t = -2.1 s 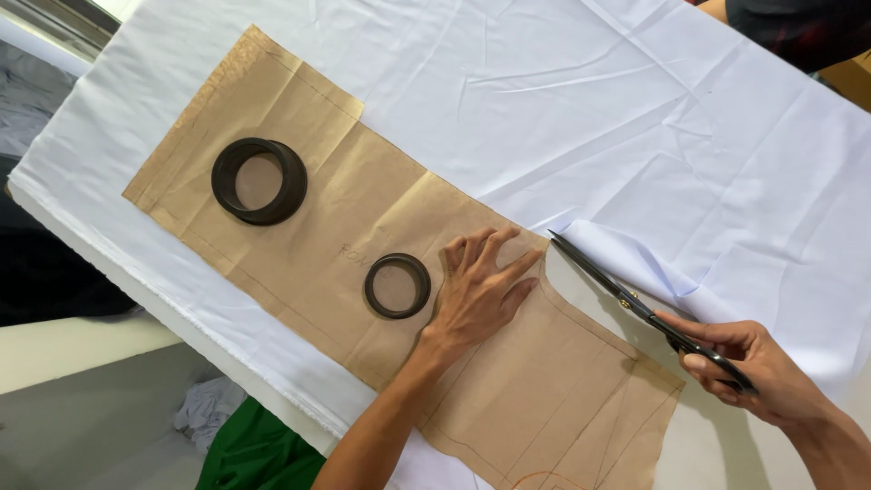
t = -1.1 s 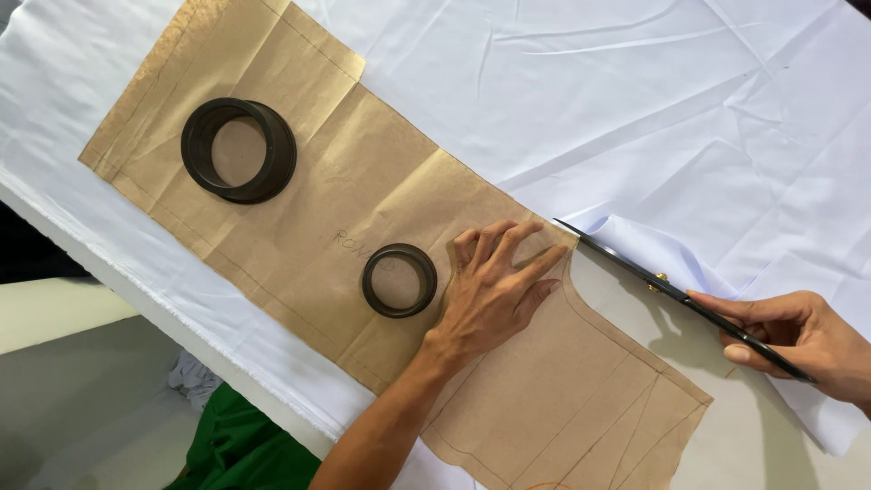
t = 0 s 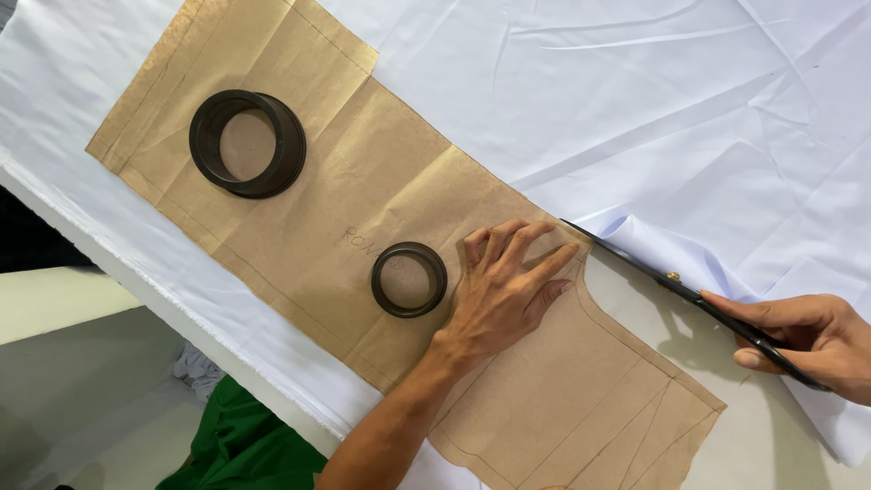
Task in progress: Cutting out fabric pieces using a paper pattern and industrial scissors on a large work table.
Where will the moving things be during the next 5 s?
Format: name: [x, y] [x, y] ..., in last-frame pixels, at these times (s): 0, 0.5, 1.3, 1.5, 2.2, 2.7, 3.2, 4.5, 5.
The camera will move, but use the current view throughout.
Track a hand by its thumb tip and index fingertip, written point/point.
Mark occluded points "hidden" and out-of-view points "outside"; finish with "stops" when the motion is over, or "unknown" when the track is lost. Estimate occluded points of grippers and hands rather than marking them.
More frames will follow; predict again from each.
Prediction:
black tailor's scissors: [685, 291] [686, 290] [669, 289] [665, 289] [653, 287] [645, 279] [640, 284] [625, 277] [622, 270]
left hand: [570, 278]/[576, 249] [573, 279]/[574, 250] [573, 284]/[571, 251] [574, 284]/[572, 251] [570, 284]/[557, 269] [564, 282]/[554, 276] [558, 298]/[557, 278] [486, 252]/[475, 201] [485, 249]/[475, 198]
right hand: [737, 360]/[709, 301] [743, 357]/[710, 298] [718, 353]/[688, 297] [717, 358]/[687, 297] [701, 355]/[672, 293] [693, 346]/[665, 288] [681, 347]/[654, 291] [668, 345]/[645, 286] [663, 336]/[639, 279]

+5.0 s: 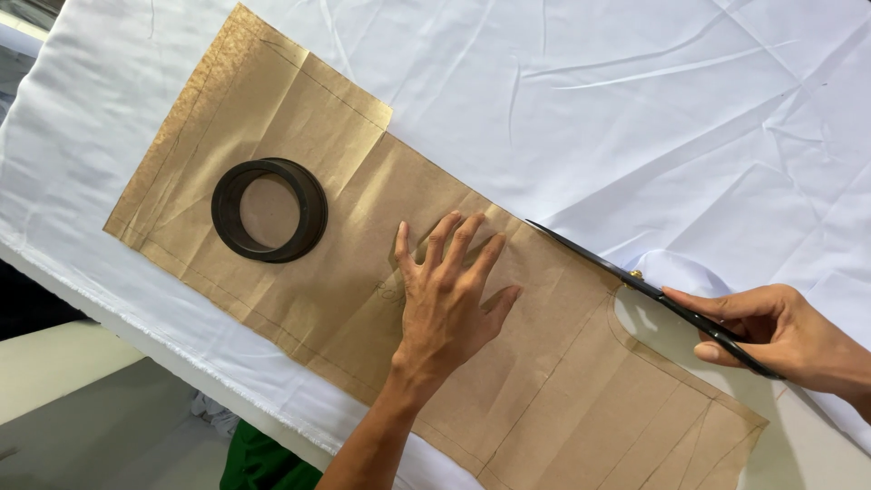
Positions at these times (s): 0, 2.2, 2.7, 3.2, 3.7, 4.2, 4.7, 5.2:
black tailor's scissors: [648, 290] hidden hidden [630, 270] [634, 278] [623, 283] [616, 279] [608, 274]

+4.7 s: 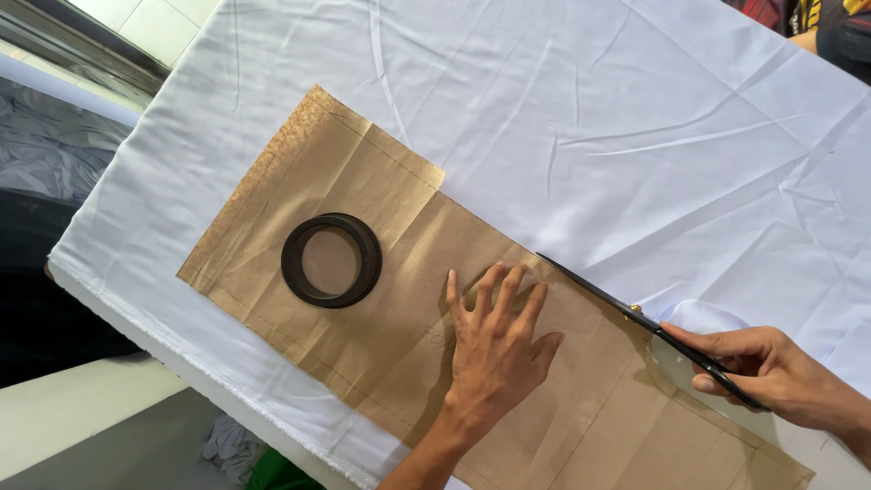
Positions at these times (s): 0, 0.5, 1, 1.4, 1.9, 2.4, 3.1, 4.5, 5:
black tailor's scissors: [646, 323] [638, 318] [636, 316] [636, 314] [632, 314] [626, 311] [623, 308] [597, 293] [593, 289]
left hand: [556, 336]/[542, 289] [557, 337]/[543, 291] [501, 272]/[495, 247] [498, 269]/[471, 227] [492, 267]/[463, 217] [495, 266]/[463, 214] [494, 264]/[456, 209] stops
right hand: [692, 384]/[658, 329] [682, 379]/[652, 326] [682, 377]/[654, 325] [683, 377]/[654, 322] [682, 374]/[649, 321] [673, 372]/[643, 319] [671, 373]/[644, 318] [643, 353]/[617, 301] [638, 352]/[614, 294]

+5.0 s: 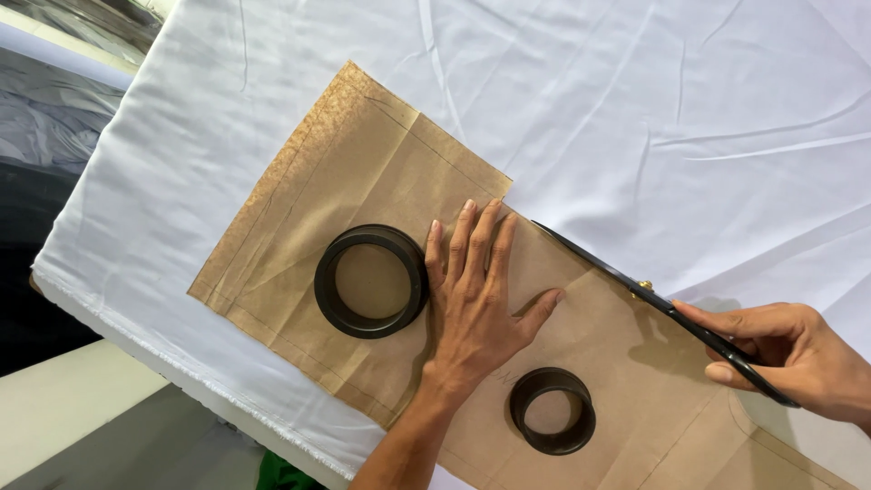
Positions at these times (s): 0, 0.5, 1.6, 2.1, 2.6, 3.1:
black tailor's scissors: [656, 301] [649, 298] [632, 284] [636, 283] [638, 280] hidden
left hand: [563, 287]/[516, 220] [560, 288]/[508, 216] [558, 290]/[509, 221] [558, 290]/[510, 223] [559, 292]/[510, 224] [581, 307]/[511, 225]
right hand: [709, 377]/[682, 308] [697, 372]/[669, 305] [681, 354]/[652, 292] stops

